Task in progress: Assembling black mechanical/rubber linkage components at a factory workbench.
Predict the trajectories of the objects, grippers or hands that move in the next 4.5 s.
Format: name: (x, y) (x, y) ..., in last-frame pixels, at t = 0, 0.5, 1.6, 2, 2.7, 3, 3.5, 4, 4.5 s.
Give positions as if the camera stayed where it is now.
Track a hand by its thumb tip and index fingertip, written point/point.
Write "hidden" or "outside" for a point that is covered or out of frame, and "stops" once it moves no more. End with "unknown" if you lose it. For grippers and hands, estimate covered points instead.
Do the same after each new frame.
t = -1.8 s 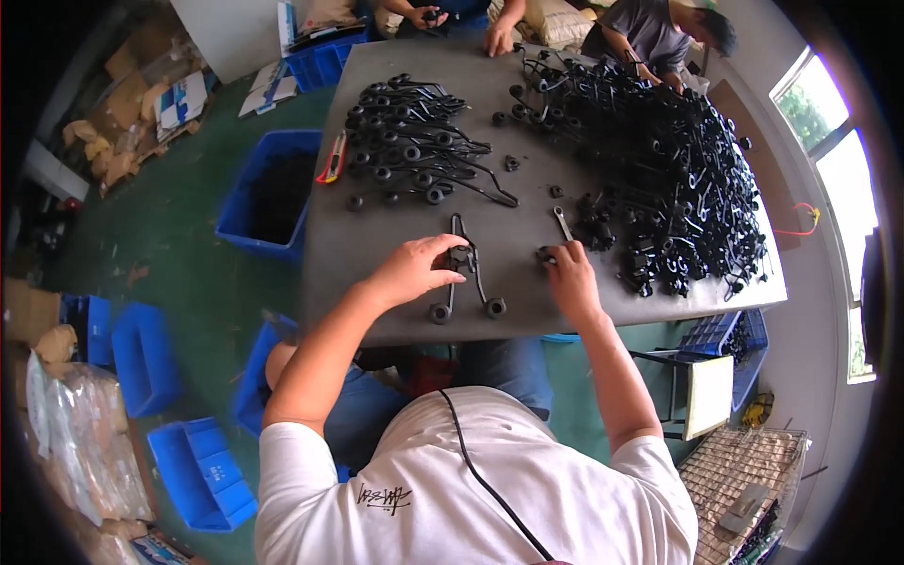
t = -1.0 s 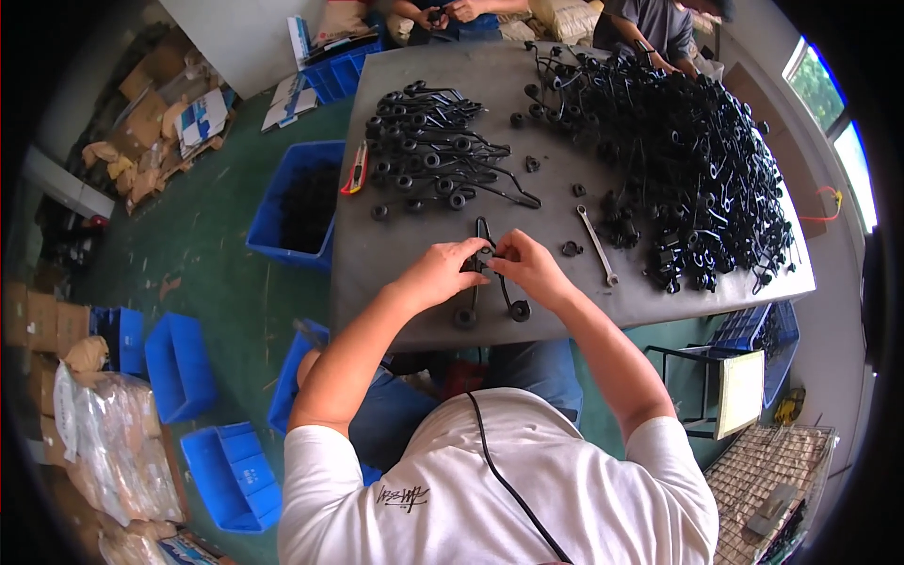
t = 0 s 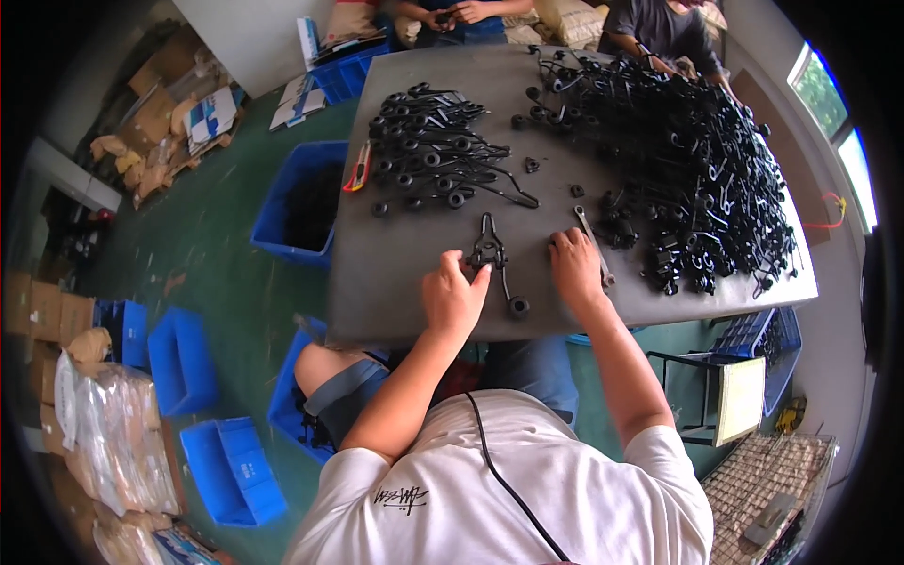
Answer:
black wire fork with round ends: (490, 263) (492, 273) (496, 275) (500, 276) stops
black plastic clamp cap: (555, 243) (526, 268) (495, 267) (495, 269) hidden hidden hidden hidden hidden
small black nut: hidden (573, 250) (573, 252) (506, 269) hidden hidden hidden hidden hidden
left hand: (483, 267)/(462, 258) (479, 270)/(470, 273) (480, 271)/(474, 274) stops
right hand: (549, 249)/(554, 238) (524, 273)/(524, 260) (572, 254)/(578, 240) (511, 276)/(511, 264) (507, 275)/(520, 273) (509, 273)/(520, 274) (509, 275)/(522, 276) (513, 282)/(520, 271) (512, 275)/(523, 281)

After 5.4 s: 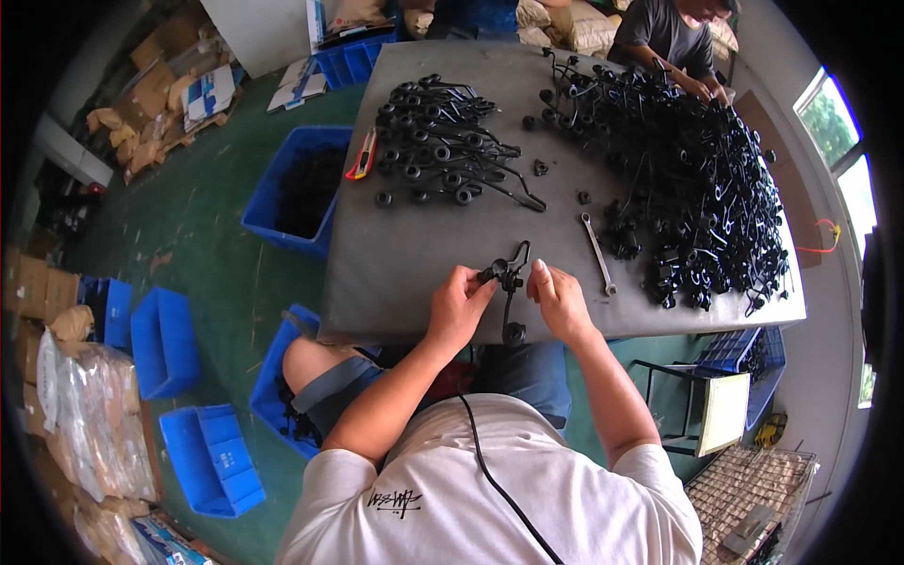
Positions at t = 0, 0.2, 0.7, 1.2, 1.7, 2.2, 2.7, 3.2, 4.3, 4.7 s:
black wire fork with round ends: (508, 284) (507, 283) (506, 281) (491, 270) (494, 270) (492, 269) (495, 270) (493, 266) hidden hidden
silver combination wrench: (597, 253) (597, 253) (597, 253) (595, 246) (557, 291) (544, 289) (553, 297) (555, 251) (606, 254) (606, 254)
left hand: (494, 282)/(480, 279) (493, 282)/(478, 279) (494, 283)/(478, 276) (481, 280)/(463, 265) (481, 288)/(464, 266) (480, 290)/(466, 264) (483, 292)/(469, 264) (482, 292)/(469, 261) (274, 332)/(256, 321) (479, 295)/(467, 260)
right hand: (528, 267)/(532, 286) (526, 272)/(530, 286) (518, 277)/(527, 281) (589, 261)/(598, 249) (544, 280)/(548, 275) (520, 279)/(526, 273) (534, 285)/(540, 274) (524, 251)/(526, 256) (607, 207)/(609, 194) (524, 290)/(514, 272)

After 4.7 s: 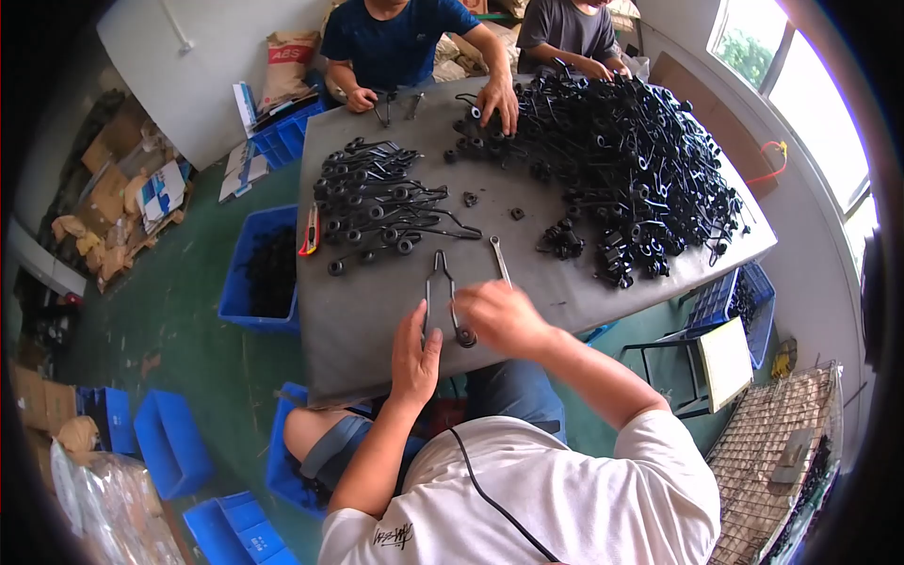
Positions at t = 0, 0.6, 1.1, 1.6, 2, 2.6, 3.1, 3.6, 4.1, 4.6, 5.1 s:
black wire fork with round ends: (442, 299) (430, 315) (378, 310) (378, 312) (378, 312) (378, 312) (378, 312) (380, 309) (428, 314) (445, 306) (445, 309)
black plastic clamp hub with bolt: hidden (561, 243) (460, 312) (465, 304) (469, 304) (474, 298) (475, 301) (474, 294) (473, 292) (454, 298) (447, 310)
left hand: (440, 333)/(422, 305) (454, 347)/(423, 319) (423, 336)/(401, 305) (462, 310)/(460, 284) (465, 313)/(464, 286) (468, 306)/(466, 278) (474, 315)/(468, 282) (380, 329)/(358, 305) (424, 339)/(409, 309) (448, 335)/(418, 300) (440, 324)/(432, 302)
right hand: (481, 316)/(466, 303) (575, 250)/(568, 231) (482, 292)/(474, 284) (480, 300)/(490, 298) (485, 305)/(486, 297) (507, 291)/(502, 281) (503, 305)/(494, 280) (489, 300)/(475, 271) (487, 294)/(473, 274) (477, 296)/(460, 275) (464, 307)/(447, 286)

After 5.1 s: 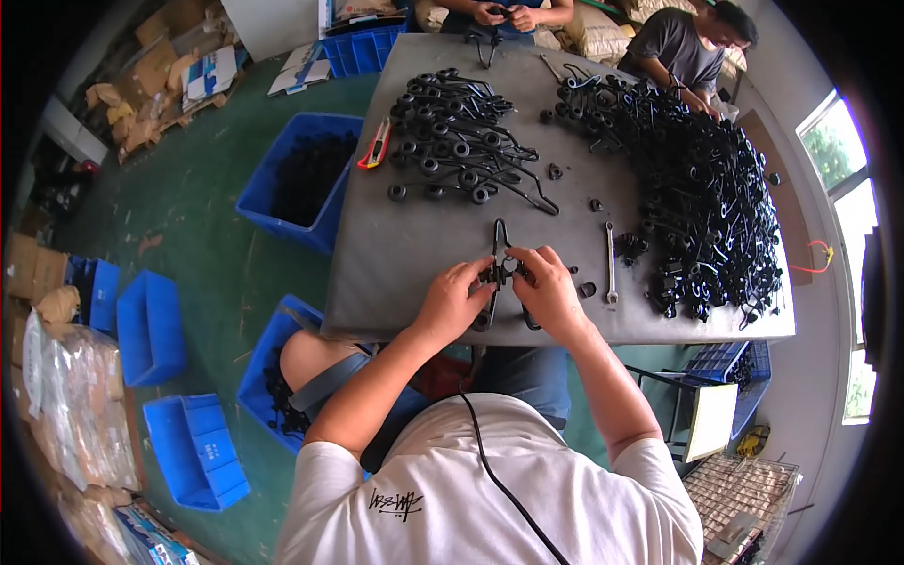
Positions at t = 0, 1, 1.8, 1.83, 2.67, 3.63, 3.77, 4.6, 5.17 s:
black plastic clamp cap: hidden hidden (555, 293) (555, 293) (516, 269) hidden hidden hidden hidden
black plastic clamp cap: (586, 290) (586, 290) (586, 290) (586, 290) (586, 290) (586, 290) (586, 290) (542, 292) (519, 270)
left hand: (488, 285)/(488, 261) (487, 287)/(479, 264) (494, 282)/(500, 250) (494, 282)/(500, 250) (492, 285)/(499, 250) (500, 281)/(504, 247) (501, 276)/(495, 240) (485, 266)/(480, 266) (496, 274)/(490, 275)
right hand: (520, 278)/(511, 250) (519, 273)/(512, 247) (576, 290)/(588, 273) (578, 292)/(590, 276) (526, 268)/(523, 259) (516, 264)/(518, 259) (517, 258)/(510, 255) (540, 294)/(540, 282) (518, 287)/(525, 265)

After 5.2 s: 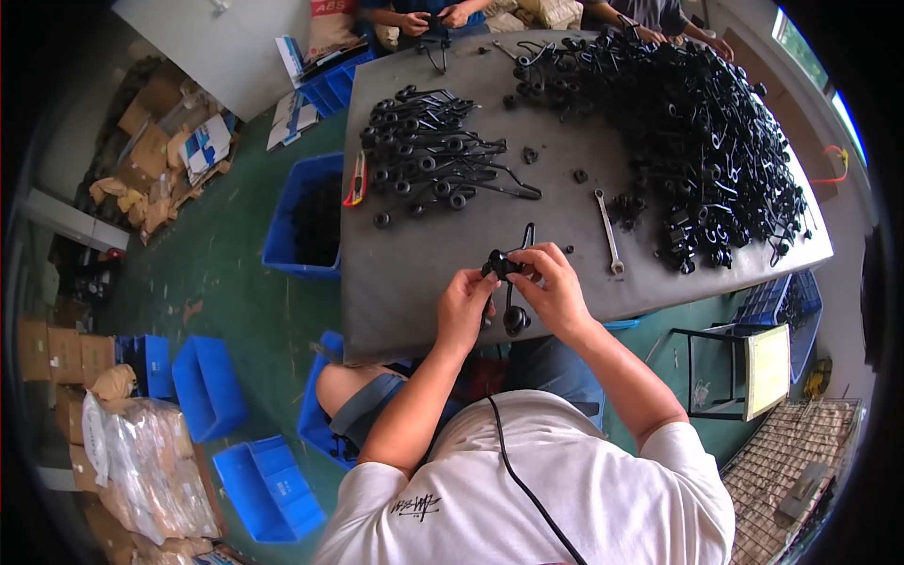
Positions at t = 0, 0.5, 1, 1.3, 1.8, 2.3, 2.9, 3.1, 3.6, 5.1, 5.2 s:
black wire fork with round ends: (510, 275) (511, 274) (513, 274) (514, 276) (517, 278) (511, 279) (514, 279) (516, 278) (527, 284) (523, 276) (519, 273)
black plastic clamp hub with bolt: (499, 264) (501, 264) (503, 264) (507, 266) (509, 267) (504, 267) (505, 267) (509, 267) stops
small black nut: (568, 249) (569, 251) (522, 267) (525, 271) hidden hidden hidden hidden hidden hidden hidden
left hand: (492, 273)/(490, 275) (493, 275)/(491, 273) (498, 275)/(492, 277) (498, 276)/(493, 278) (502, 277)/(496, 279) (495, 274)/(489, 276) (497, 273)/(491, 276) (499, 275)/(494, 275) (513, 281)/(505, 282) stops
right hand: (514, 282)/(514, 258) (568, 258)/(573, 244) (527, 278)/(525, 263) (530, 281)/(529, 267) (534, 281)/(530, 268) (531, 284)/(524, 271) (529, 296)/(521, 281) (529, 284)/(530, 272) (540, 286)/(545, 278) (533, 270)/(545, 283) (542, 266)/(550, 283)

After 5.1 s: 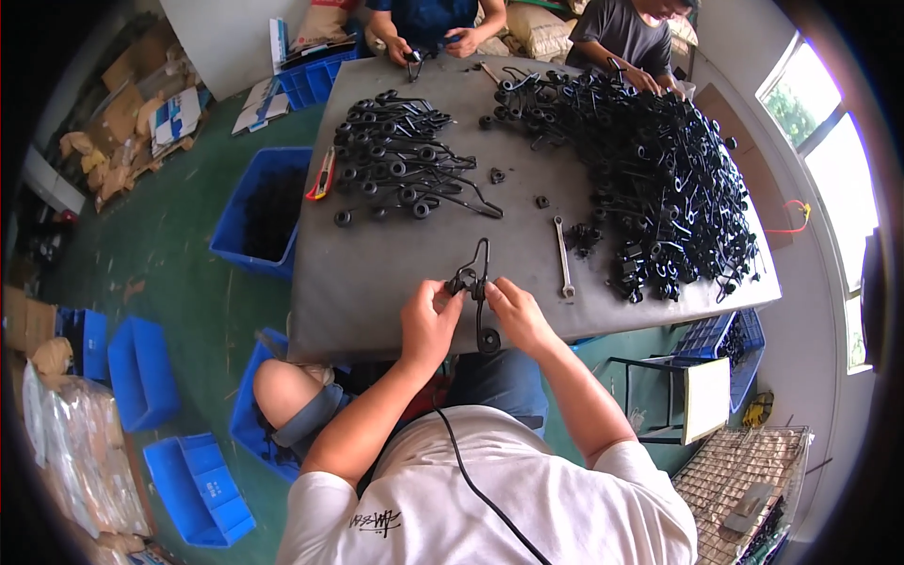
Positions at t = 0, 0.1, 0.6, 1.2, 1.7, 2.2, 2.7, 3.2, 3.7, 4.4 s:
black wire fork with round ends: (476, 291) (473, 288) (470, 284) (468, 286) (468, 280) (208, 390) hidden hidden hidden hidden
black wire fork with round ends: hidden hidden hidden hidden hidden hidden hidden (461, 249) (429, 302) (361, 277)
silver combination wrench: (562, 257) (562, 257) (561, 262) (519, 310) (506, 241) (548, 244) (526, 264) stops
left hand: (463, 295)/(449, 291) (463, 296)/(446, 287) (459, 295)/(440, 277) (459, 298)/(440, 276) (459, 297)/(442, 277) (228, 403)/(215, 408) (313, 434)/(300, 432) (334, 314)/(305, 283) (423, 327)/(421, 285) (379, 282)/(366, 246)
right hand: (487, 286)/(496, 301) (495, 284)/(501, 302) (562, 266)/(567, 256) (518, 304)/(518, 298) (517, 224)/(517, 236) (555, 224)/(563, 210) (470, 201)/(482, 174) (494, 246)/(482, 229) (550, 261)/(553, 240) (506, 269)/(494, 255)

